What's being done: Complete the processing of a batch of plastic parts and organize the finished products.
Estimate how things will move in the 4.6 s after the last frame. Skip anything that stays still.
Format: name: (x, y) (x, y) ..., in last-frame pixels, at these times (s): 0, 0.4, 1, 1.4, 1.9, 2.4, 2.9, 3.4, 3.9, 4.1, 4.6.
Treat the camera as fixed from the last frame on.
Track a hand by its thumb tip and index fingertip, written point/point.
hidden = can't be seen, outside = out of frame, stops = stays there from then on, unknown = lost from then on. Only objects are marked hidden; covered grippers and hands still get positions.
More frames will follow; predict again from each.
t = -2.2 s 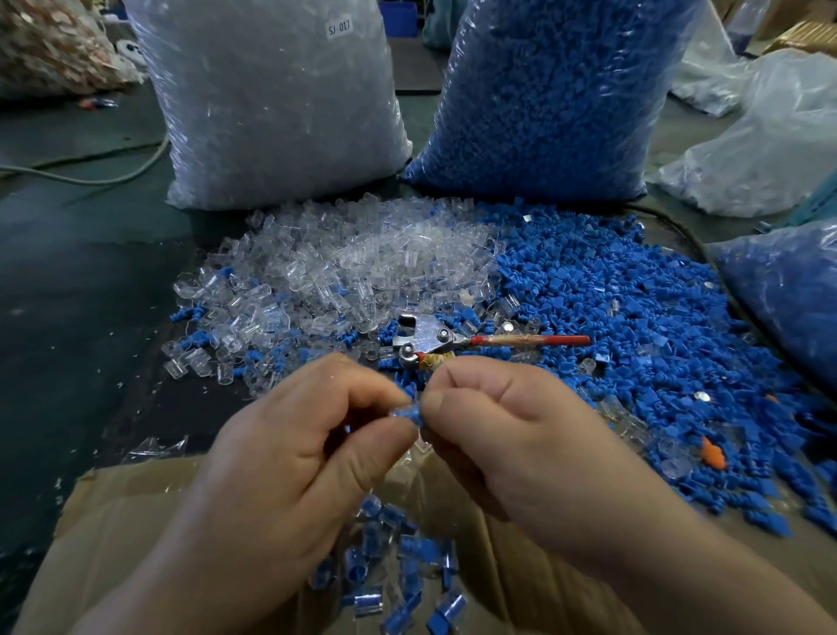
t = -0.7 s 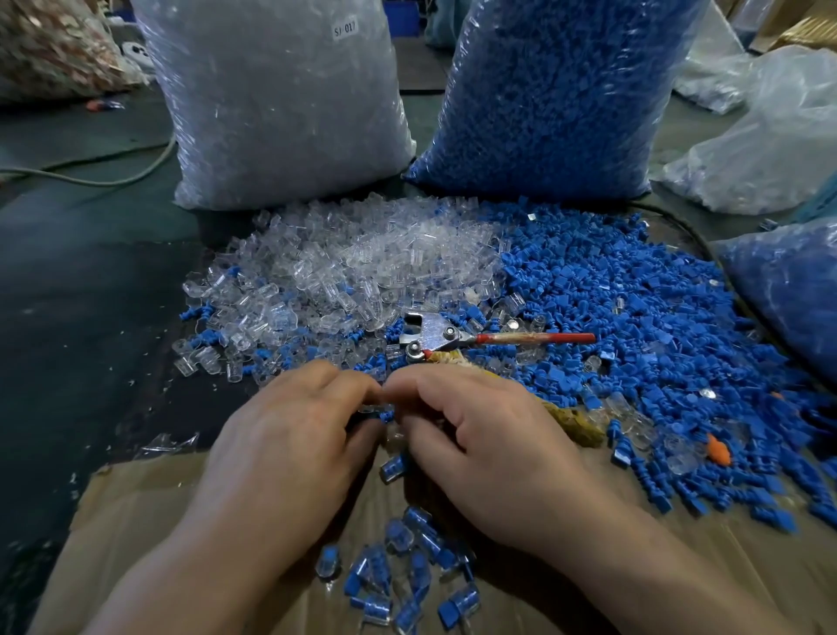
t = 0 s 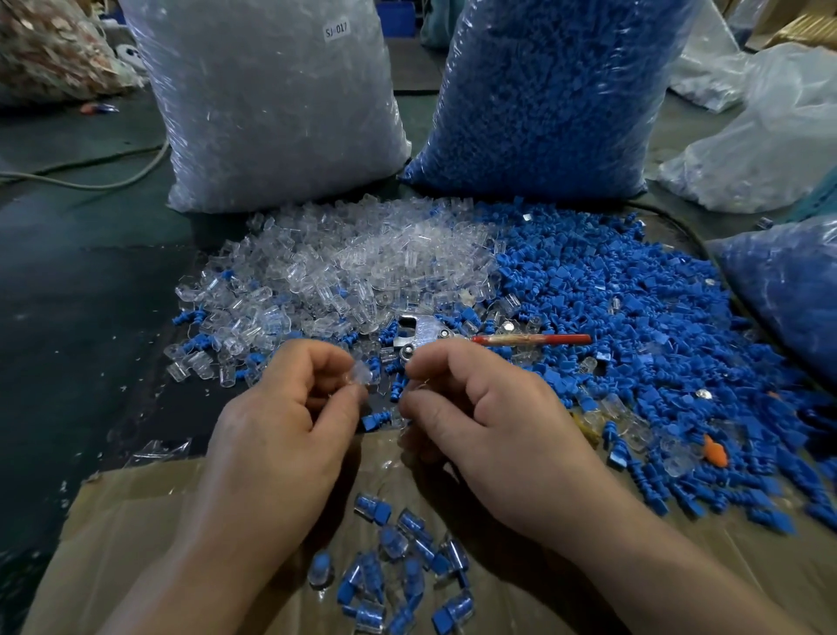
metal pliers with red and yellow taped handles: (446, 335) (446, 335) (446, 335) (446, 335) (446, 335) (446, 335) (446, 341) (446, 342) (447, 352) (457, 353) (435, 358)
small blue plastic insert: (375, 420) hidden hidden hidden (394, 408) (385, 401) (376, 396) (355, 379) (360, 380) (359, 380) (350, 366)
small clear plastic cap: (360, 373) (368, 391) (382, 420) (388, 424) hidden hidden hidden hidden hidden hidden hidden
left hand: (366, 389)/(363, 370) (384, 429)/(385, 417) (384, 410)/(373, 376) (408, 446)/(375, 354) (388, 419)/(391, 399) (395, 429)/(392, 400) (365, 406)/(372, 399) (347, 392)/(356, 384) (352, 392)/(358, 383) (349, 392)/(358, 385) (341, 380)/(346, 366)
right hand: (400, 397)/(398, 380) (394, 412)/(402, 396) (406, 400)/(393, 398) (398, 421)/(389, 429) (407, 404)/(392, 406) (396, 416)/(383, 406) (448, 392)/(464, 313) (454, 404)/(474, 323) (459, 421)/(471, 325) (481, 396)/(475, 325) (465, 418)/(453, 361)

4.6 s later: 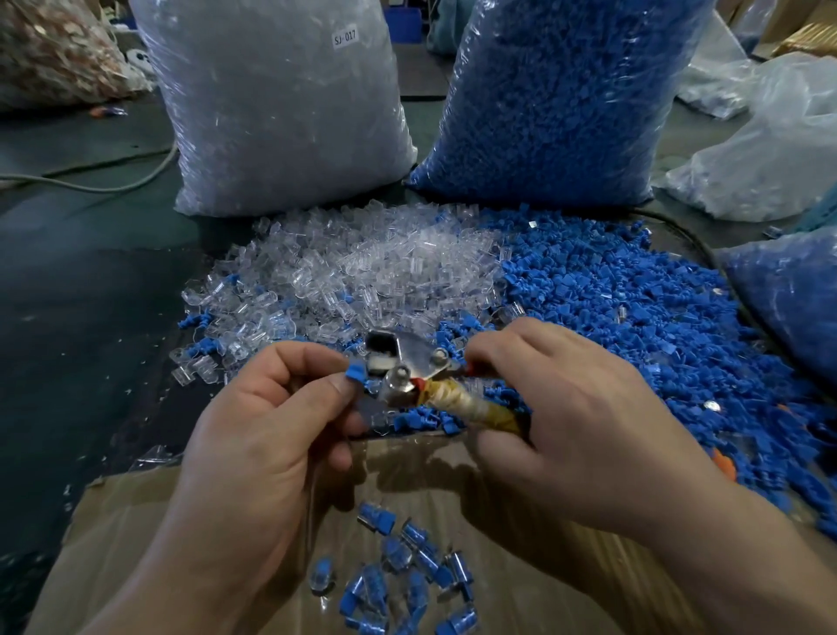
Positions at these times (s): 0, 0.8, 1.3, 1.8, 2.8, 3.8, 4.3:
metal pliers with red and yellow taped handles: (442, 367) (436, 375) (459, 352) (463, 340) stops
small blue plastic insert: (356, 373) (361, 377) (380, 402) (401, 411) hidden (405, 501) (405, 501)
left hand: (347, 388)/(352, 374) (349, 399)/(358, 373) (370, 411)/(374, 401) (396, 410)/(396, 386) (412, 484)/(404, 473) (390, 400)/(372, 406) (399, 433)/(381, 392)
right hand: (472, 427)/(459, 369) (456, 440)/(449, 401) (457, 404)/(476, 332) (404, 403)/(419, 412) (391, 422)/(427, 369) (408, 385)/(420, 393) (432, 383)/(429, 382)

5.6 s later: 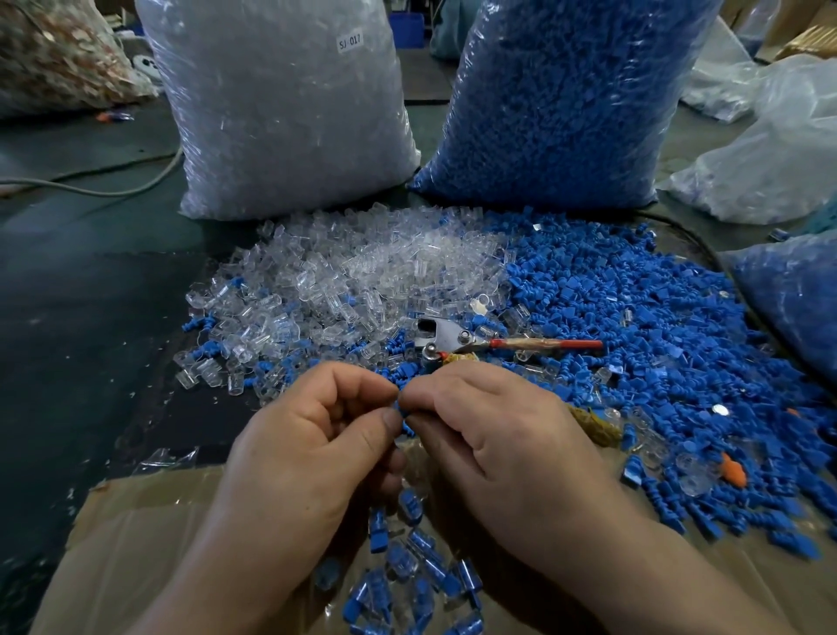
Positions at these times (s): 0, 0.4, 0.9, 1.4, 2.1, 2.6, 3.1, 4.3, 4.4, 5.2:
metal pliers with red and yellow taped handles: (468, 343) (465, 341) (475, 336) (449, 351) (440, 386) (465, 351) stops
small blue plastic insert: (398, 408) (382, 398) (375, 390) (363, 379) (364, 390) (353, 386) (392, 420) (410, 404) (415, 417) (448, 502)
left hand: (404, 428)/(401, 396) (379, 422)/(378, 396) (377, 412)/(374, 388) (358, 396)/(360, 372) (356, 416)/(371, 384) (346, 401)/(356, 380) (393, 415)/(397, 390) (416, 398)/(411, 432) (413, 407)/(410, 428) (465, 534)/(447, 491)
right hand: (409, 409)/(393, 397) (467, 392)/(485, 312) (480, 369)/(491, 330) (476, 405)/(462, 336) (453, 451)/(446, 378) (458, 401)/(474, 344) (413, 413)/(423, 404) (403, 415)/(445, 456) (415, 418)/(439, 468) (429, 431)/(426, 409)

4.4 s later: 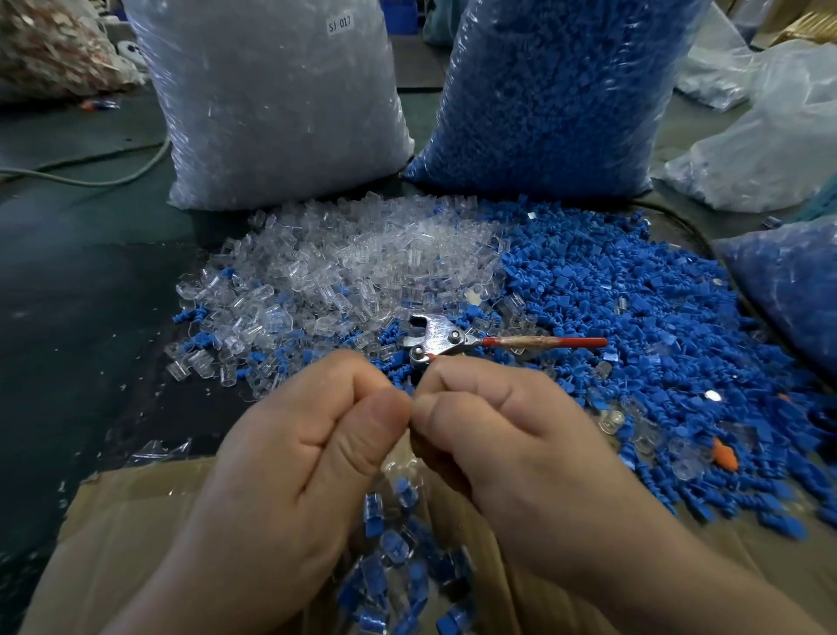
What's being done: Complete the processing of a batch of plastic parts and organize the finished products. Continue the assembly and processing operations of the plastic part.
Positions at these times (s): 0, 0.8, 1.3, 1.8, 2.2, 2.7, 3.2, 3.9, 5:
metal pliers with red and yellow taped handles: (459, 342) (459, 342) (459, 342) (459, 342) (459, 342) (459, 342) (459, 342) (459, 315) (421, 358)
small blue plastic insert: (409, 405) (442, 490) (444, 497) stops
small blue plastic insert: hidden hidden hidden hidden (401, 393) (403, 397) (395, 396) (374, 383) (343, 363)
left hand: (407, 396)/(405, 417) (460, 521)/(442, 479) (378, 411)/(375, 389) (408, 431)/(398, 374) (423, 422)/(400, 380) (392, 410)/(394, 389) (410, 399)/(388, 382) (362, 392)/(369, 385) (327, 374)/(339, 367)
right hand: (409, 407)/(434, 457) (424, 421)/(421, 399) (422, 413)/(421, 416) (420, 385)/(422, 392) (406, 406)/(396, 386) (413, 396)/(405, 393) (415, 406)/(396, 367) (477, 363)/(490, 296) (455, 424)/(430, 376)

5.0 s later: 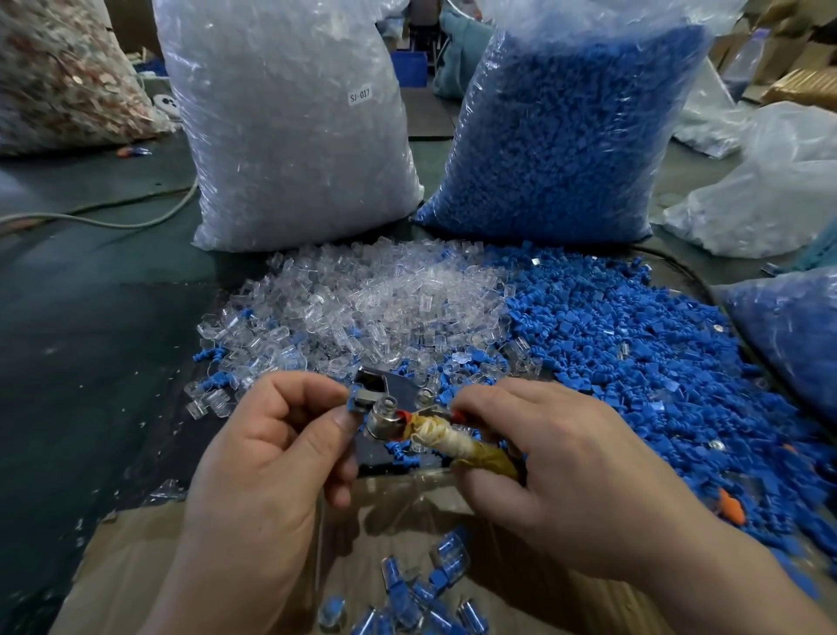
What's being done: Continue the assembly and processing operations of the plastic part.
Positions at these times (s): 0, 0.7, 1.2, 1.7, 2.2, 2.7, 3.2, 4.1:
metal pliers with red and yellow taped handles: (429, 406) (454, 379) stops
small blue plastic insert: (353, 405) (387, 441) (403, 449) (417, 467) (414, 508) (411, 548) stops
left hand: (339, 417)/(351, 413) (384, 437)/(385, 420) (385, 430)/(395, 433) (414, 476)/(414, 451) (432, 540)/(427, 527) (390, 454)/(349, 400) (390, 457)/(397, 432) (415, 454)/(426, 418)
right hand: (460, 471)/(437, 421) (450, 422)/(473, 361) (419, 451)/(423, 457) (427, 452)/(456, 475) (418, 530)/(454, 542) (375, 469)/(410, 401) (409, 432)/(418, 427) (424, 409)/(408, 390)

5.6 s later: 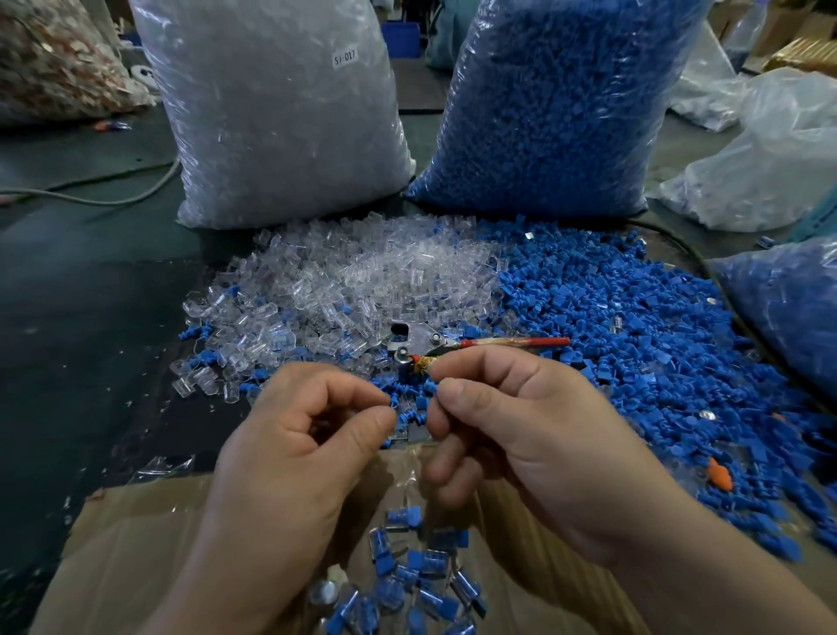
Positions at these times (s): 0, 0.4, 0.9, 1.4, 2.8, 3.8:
metal pliers with red and yellow taped handles: (439, 343) (439, 343) (439, 343) (439, 343) (409, 362) (461, 321)
small blue plastic insert: (394, 408) (400, 411) hidden hidden (337, 376) (381, 416)
left hand: (387, 429)/(386, 401) (400, 425)/(392, 402) (423, 433)/(403, 410) (400, 436)/(391, 403) (331, 391)/(332, 368) (373, 418)/(378, 410)
right hand: (438, 389)/(425, 385) (410, 424)/(395, 413) (416, 425)/(388, 411) (428, 423)/(416, 351) (481, 436)/(455, 352) (485, 369)/(514, 321)

